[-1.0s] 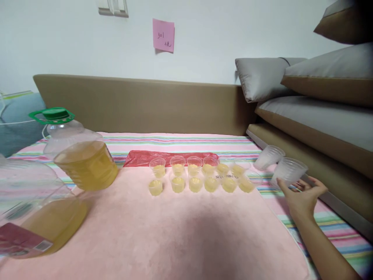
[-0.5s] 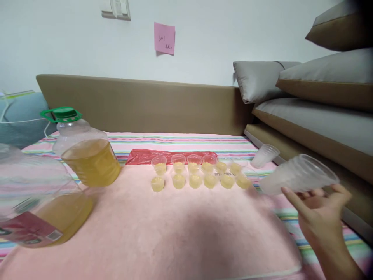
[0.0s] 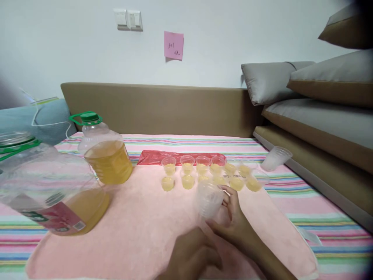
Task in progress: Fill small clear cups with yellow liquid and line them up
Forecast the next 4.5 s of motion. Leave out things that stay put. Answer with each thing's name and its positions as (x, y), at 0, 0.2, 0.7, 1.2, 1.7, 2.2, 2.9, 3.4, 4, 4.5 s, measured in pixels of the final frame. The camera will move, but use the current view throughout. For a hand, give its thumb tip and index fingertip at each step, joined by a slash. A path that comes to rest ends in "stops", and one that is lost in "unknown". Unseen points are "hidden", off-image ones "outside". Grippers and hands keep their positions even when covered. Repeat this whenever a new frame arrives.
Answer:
stack of empty clear plastic cups: (209, 201) (204, 206) (203, 206) (202, 206) (201, 207) stops
single empty clear plastic cup: hidden hidden hidden hidden hidden hidden hidden (248, 183) (230, 204) (228, 207)
left hand: (220, 274)/(212, 257) (200, 225)/(179, 208) (203, 219)/(183, 193) (203, 219)/(183, 191) (207, 221)/(186, 194) (204, 223)/(186, 195) (202, 220)/(185, 194) (206, 220)/(186, 194) (172, 190)/(177, 197) (167, 188)/(176, 187)
right hand: (208, 217)/(221, 188) (203, 222)/(214, 190) (203, 223)/(212, 192) (201, 225)/(211, 193) (204, 219)/(220, 179) (204, 216)/(214, 180) (205, 214)/(213, 180) (255, 193)/(287, 159) (226, 206)/(237, 180) (228, 215)/(240, 180)

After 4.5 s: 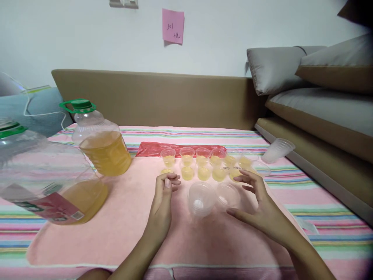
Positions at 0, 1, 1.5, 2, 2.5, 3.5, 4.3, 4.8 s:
stack of empty clear plastic cups: (201, 200) (201, 200) (202, 200) (218, 190) (326, 160) (301, 174) stops
left hand: (166, 179)/(175, 178) (165, 177)/(176, 179) (164, 178)/(176, 179) (156, 176)/(167, 177) (195, 195)/(188, 191) (191, 190)/(192, 203) stops
right hand: (227, 206)/(241, 172) (205, 216)/(208, 173) (205, 215)/(207, 173) (215, 204)/(230, 154) (303, 163)/outside (290, 173)/(332, 172) (295, 178)/(309, 170) (221, 205)/(233, 181)

